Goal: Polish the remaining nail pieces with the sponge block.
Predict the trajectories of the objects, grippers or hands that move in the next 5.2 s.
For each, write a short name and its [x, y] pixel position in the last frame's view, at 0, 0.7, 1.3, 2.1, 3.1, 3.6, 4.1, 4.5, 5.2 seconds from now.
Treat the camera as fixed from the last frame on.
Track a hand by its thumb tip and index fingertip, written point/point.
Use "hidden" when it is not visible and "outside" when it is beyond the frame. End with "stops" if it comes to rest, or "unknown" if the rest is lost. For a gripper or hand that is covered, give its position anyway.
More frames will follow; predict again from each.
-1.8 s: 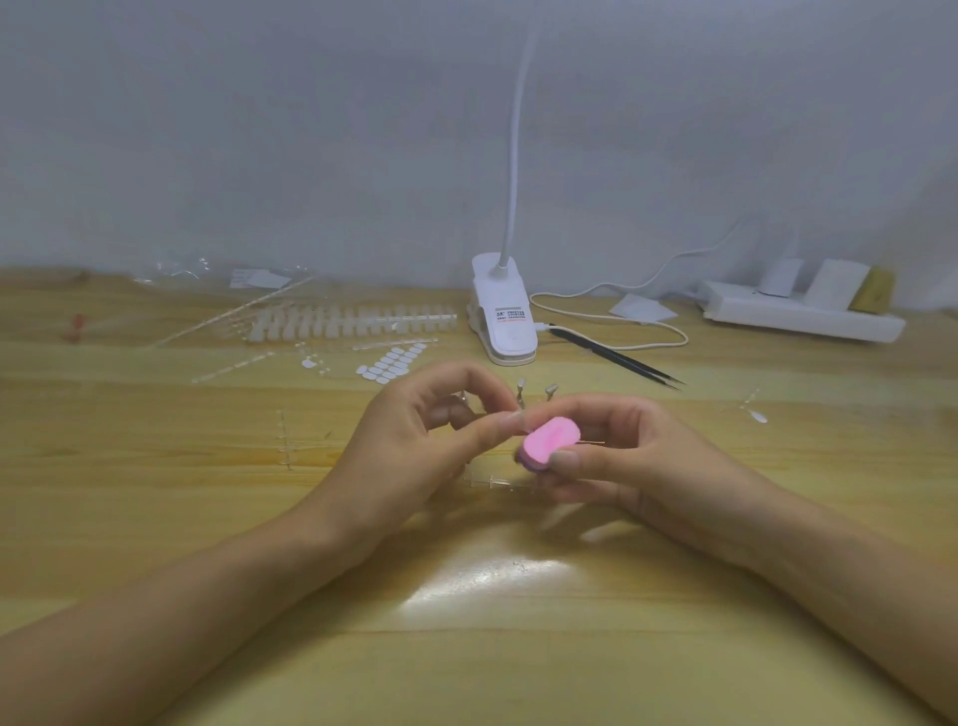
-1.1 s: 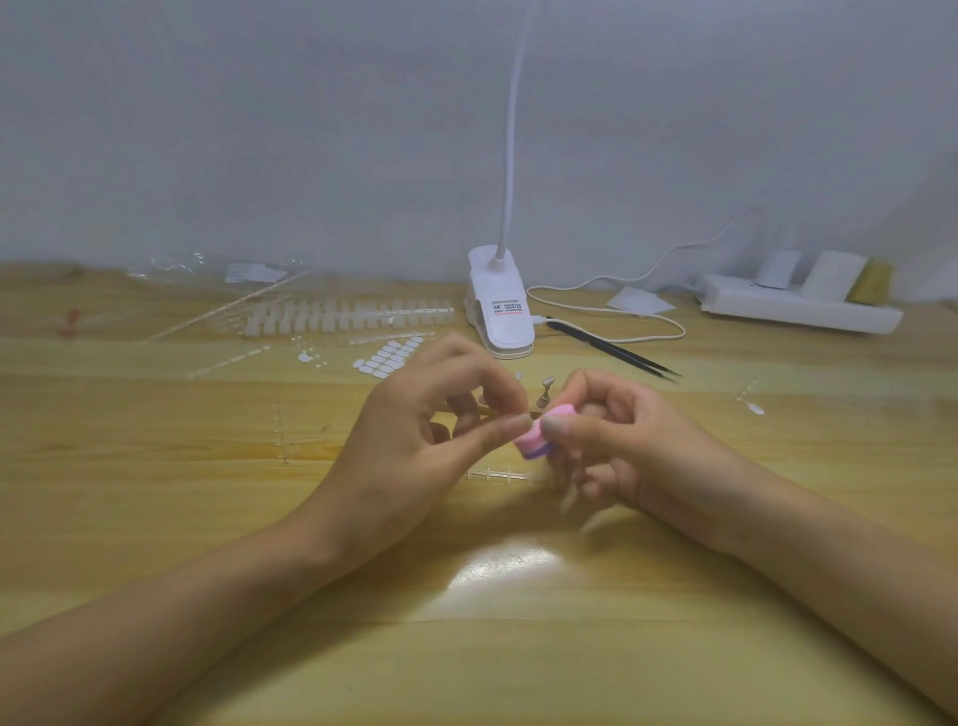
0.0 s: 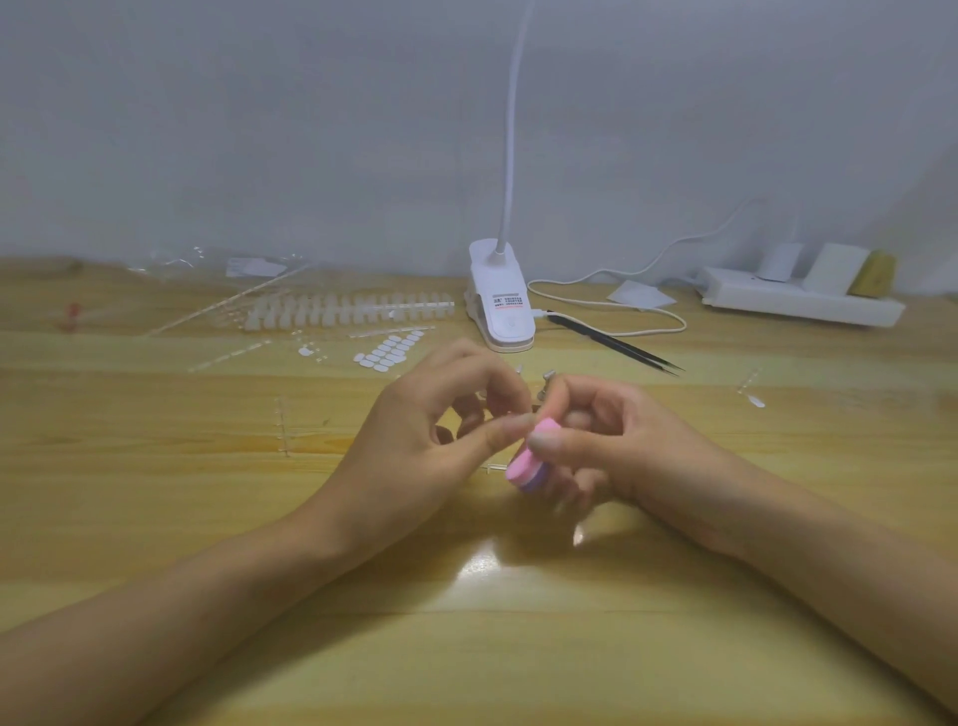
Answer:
pink and purple sponge block: [533, 457] [528, 449] [545, 428] [542, 437] [550, 401] [550, 401] [538, 425] [553, 396] [544, 407]
right hand: [520, 434]/[542, 436] [529, 415]/[543, 425] [539, 405]/[552, 412] [530, 400]/[555, 420] [548, 390]/[557, 402] [550, 393]/[551, 405] [551, 396]/[546, 406] [553, 389]/[550, 402] [549, 398]/[545, 405]

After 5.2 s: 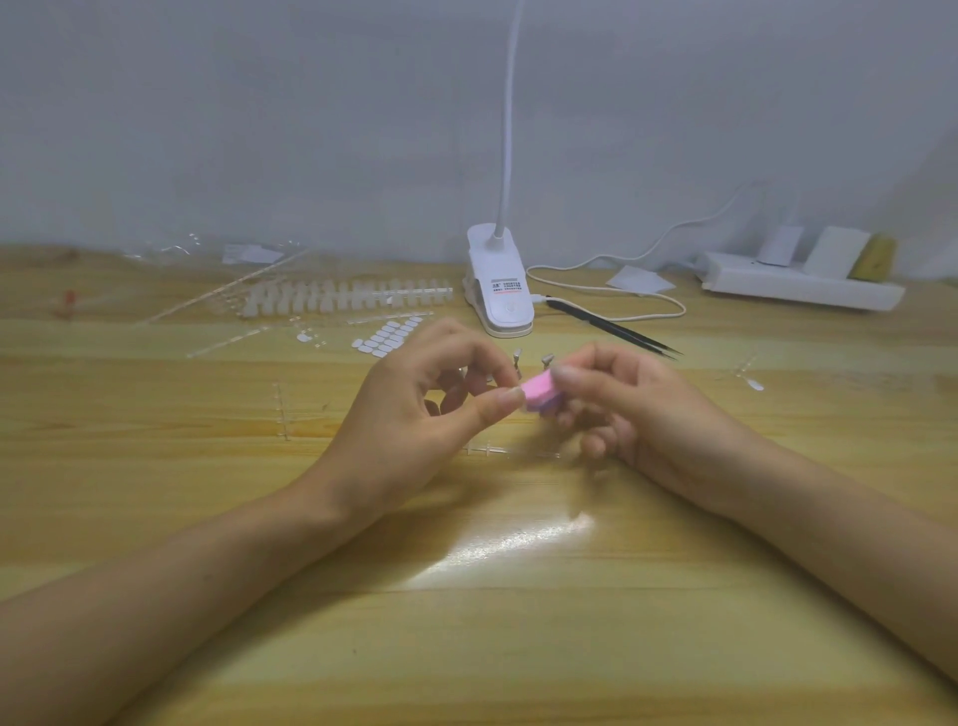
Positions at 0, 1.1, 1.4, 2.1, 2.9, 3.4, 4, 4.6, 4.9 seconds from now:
pink and purple sponge block: [542, 391] [541, 396] [522, 431] [523, 430] [542, 393] [534, 411] [544, 392] [527, 435] [540, 410]
right hand: [547, 381]/[543, 389] [547, 387]/[544, 394] [535, 401]/[533, 405] [529, 400]/[537, 405] [545, 382]/[547, 387] [541, 390]/[545, 393] [550, 378]/[554, 383] [528, 403]/[542, 405] [544, 391]/[546, 397]

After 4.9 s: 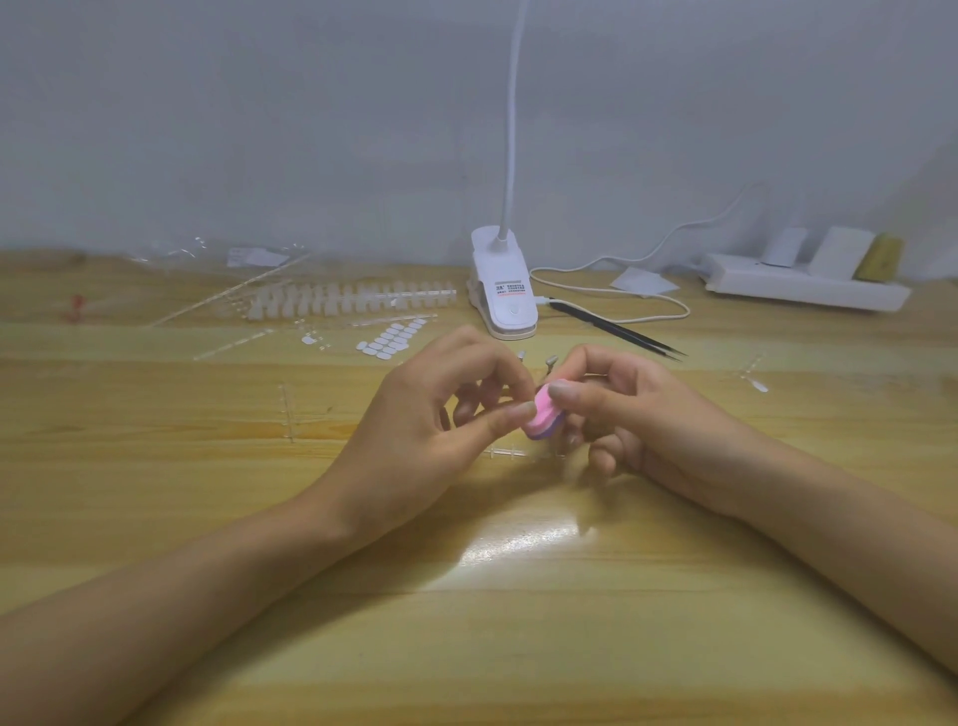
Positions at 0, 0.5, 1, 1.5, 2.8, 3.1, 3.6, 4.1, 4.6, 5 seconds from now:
pink and purple sponge block: [545, 412] [546, 407] [538, 463] [539, 482] [608, 335] [626, 385] [633, 388] [641, 393] stops
clear artificial nail tip: [536, 404] [532, 398] [532, 397] [517, 377] [534, 407] [517, 388] [516, 379] [552, 339] [542, 365] [541, 368]
left hand: [541, 409]/[528, 414] [537, 404]/[527, 410] [538, 400]/[525, 407] [521, 381]/[514, 395] [534, 404]/[526, 408] [523, 382]/[516, 393] [523, 360]/[517, 383] [459, 398]/[458, 307] [470, 407]/[494, 318] [471, 408]/[498, 322]
right hand: [548, 393]/[551, 398] [541, 390]/[553, 398] [553, 372]/[554, 394] [528, 524]/[514, 458] [632, 298]/[592, 334] [616, 360]/[624, 386] [514, 396]/[509, 374] [548, 345]/[560, 333] [536, 377]/[548, 361] [532, 381]/[549, 368]

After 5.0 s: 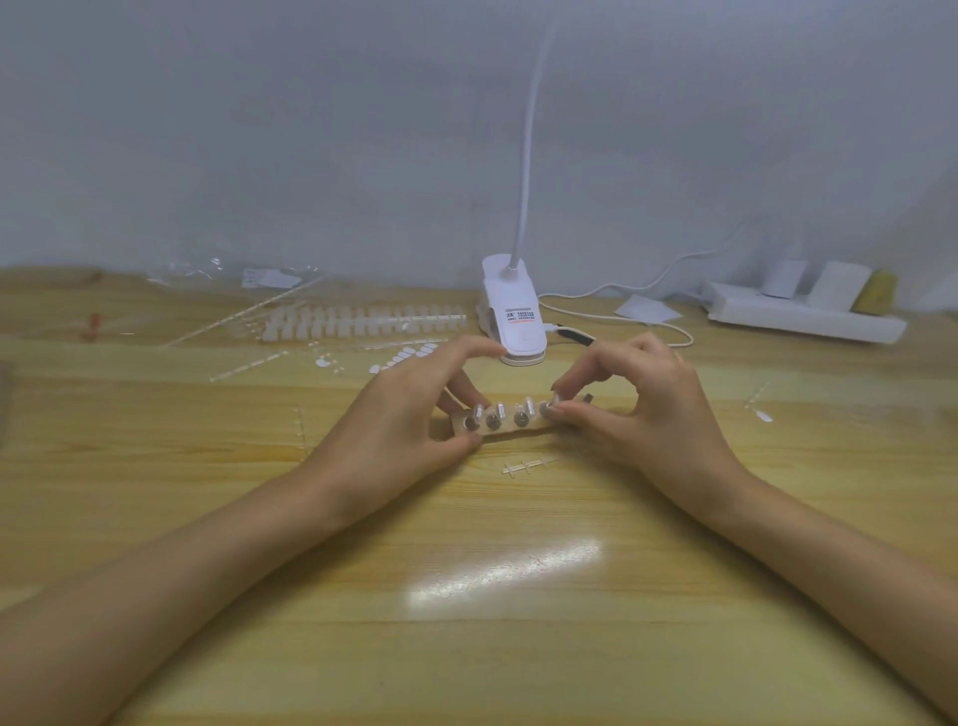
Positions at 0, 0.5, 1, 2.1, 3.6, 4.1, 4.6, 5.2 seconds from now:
pink and purple sponge block: [653, 424] [653, 424] [653, 424] [653, 424] [647, 423] [545, 448] [561, 406] [529, 451]
clear artificial nail tip: [555, 398] [552, 397] [535, 384] stops
clear artificial nail tip: hidden hidden hidden [541, 443] [536, 418] [532, 425] [528, 418] [529, 416]
clear plastic nail-tip strip: [533, 466] [533, 466] [533, 466] [559, 437] [508, 464] stops
left hand: [484, 434]/[514, 351] [479, 439]/[504, 367] [460, 415]/[476, 347] [527, 442]/[538, 444] [536, 414]/[524, 428] [535, 423]/[526, 423] [528, 412]/[517, 419] [533, 412]/[524, 418]
right hand: [545, 409]/[562, 396] [546, 407]/[558, 396] [568, 436]/[572, 411] [573, 422]/[592, 420] [627, 424]/[635, 422] [537, 462]/[531, 418] [558, 416]/[567, 402] [533, 447]/[555, 421]

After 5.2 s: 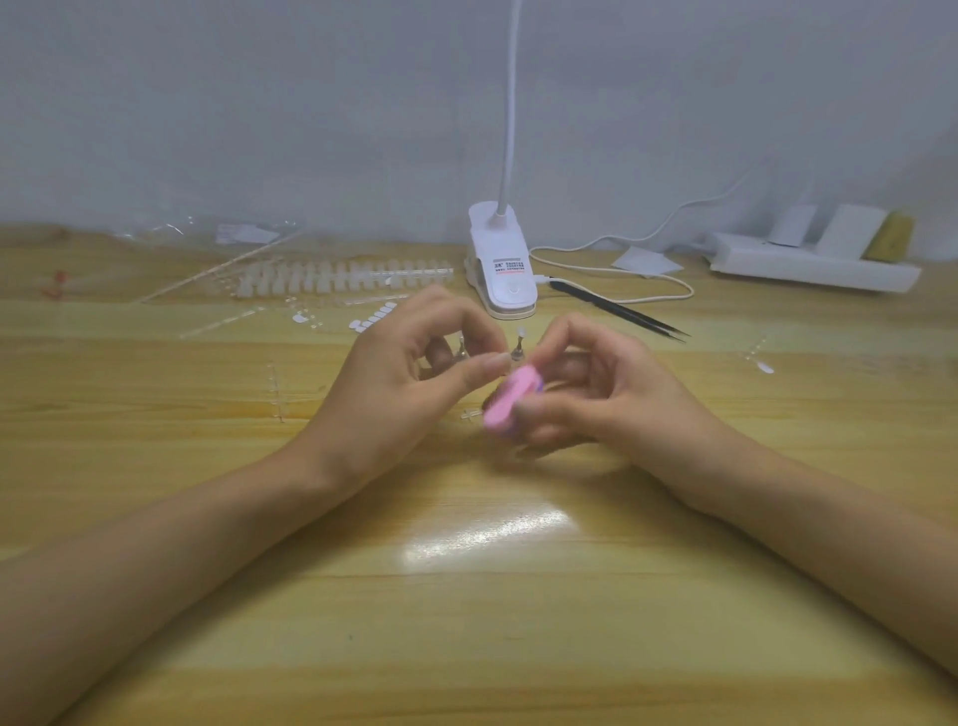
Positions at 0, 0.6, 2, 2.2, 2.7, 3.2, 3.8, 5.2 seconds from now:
pink and purple sponge block: [512, 401] [550, 351] [545, 350] [527, 378] [531, 370] [538, 364] [544, 364] [547, 368]
clear artificial nail tip: [512, 364] [515, 371] [516, 368] [514, 360] [510, 364] [515, 362] [521, 371] [532, 380]
left hand: [516, 360]/[506, 365] [519, 362]/[506, 366] [517, 361]/[507, 367] [514, 361]/[503, 369] [518, 363]/[505, 370] [519, 364]/[507, 371] [527, 373]/[511, 378] [539, 376]/[524, 383]
right hand: [517, 397]/[541, 369] [546, 361]/[558, 344] [545, 354]/[556, 344] [524, 371]/[546, 353] [529, 365]/[555, 348] [532, 362]/[554, 349] [539, 359]/[559, 344] [537, 351]/[557, 352]

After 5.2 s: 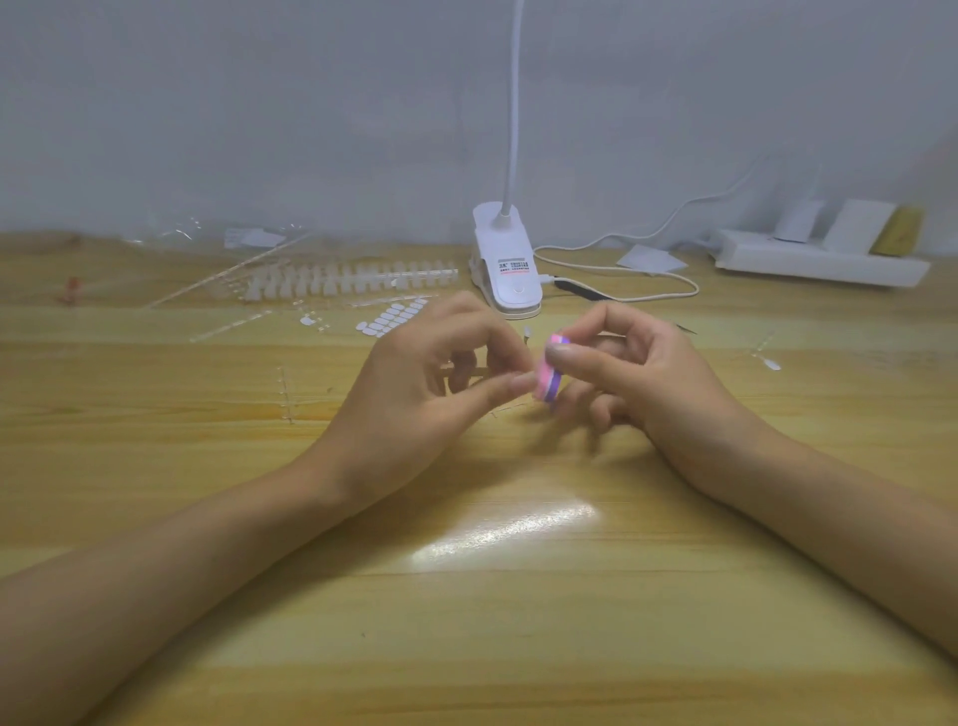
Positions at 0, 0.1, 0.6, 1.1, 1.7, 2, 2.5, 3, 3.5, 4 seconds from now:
pink and purple sponge block: [552, 368] [546, 374] [552, 370] [554, 371] [556, 362] [561, 352] [549, 381] [549, 388] [552, 375] [565, 337]
clear artificial nail tip: [537, 380] [526, 363] [530, 366] [535, 368] [555, 400] [541, 380] [531, 367] [534, 375] [543, 384] [520, 359]
left hand: [545, 376]/[530, 383] [534, 366]/[519, 375] [538, 370]/[524, 377] [541, 379]/[528, 386] [553, 392]/[544, 393] [546, 380]/[536, 383] [541, 372]/[531, 374] [542, 375]/[530, 380] [550, 387]/[536, 391] [522, 346]/[509, 360]
right hand: [542, 351]/[562, 352] [535, 355]/[561, 353] [555, 354]/[566, 350] [554, 350]/[564, 353] [562, 343]/[568, 342] [563, 337]/[566, 334] [544, 355]/[561, 355] [543, 357]/[554, 357] [551, 349]/[560, 351] [573, 323]/[554, 298]

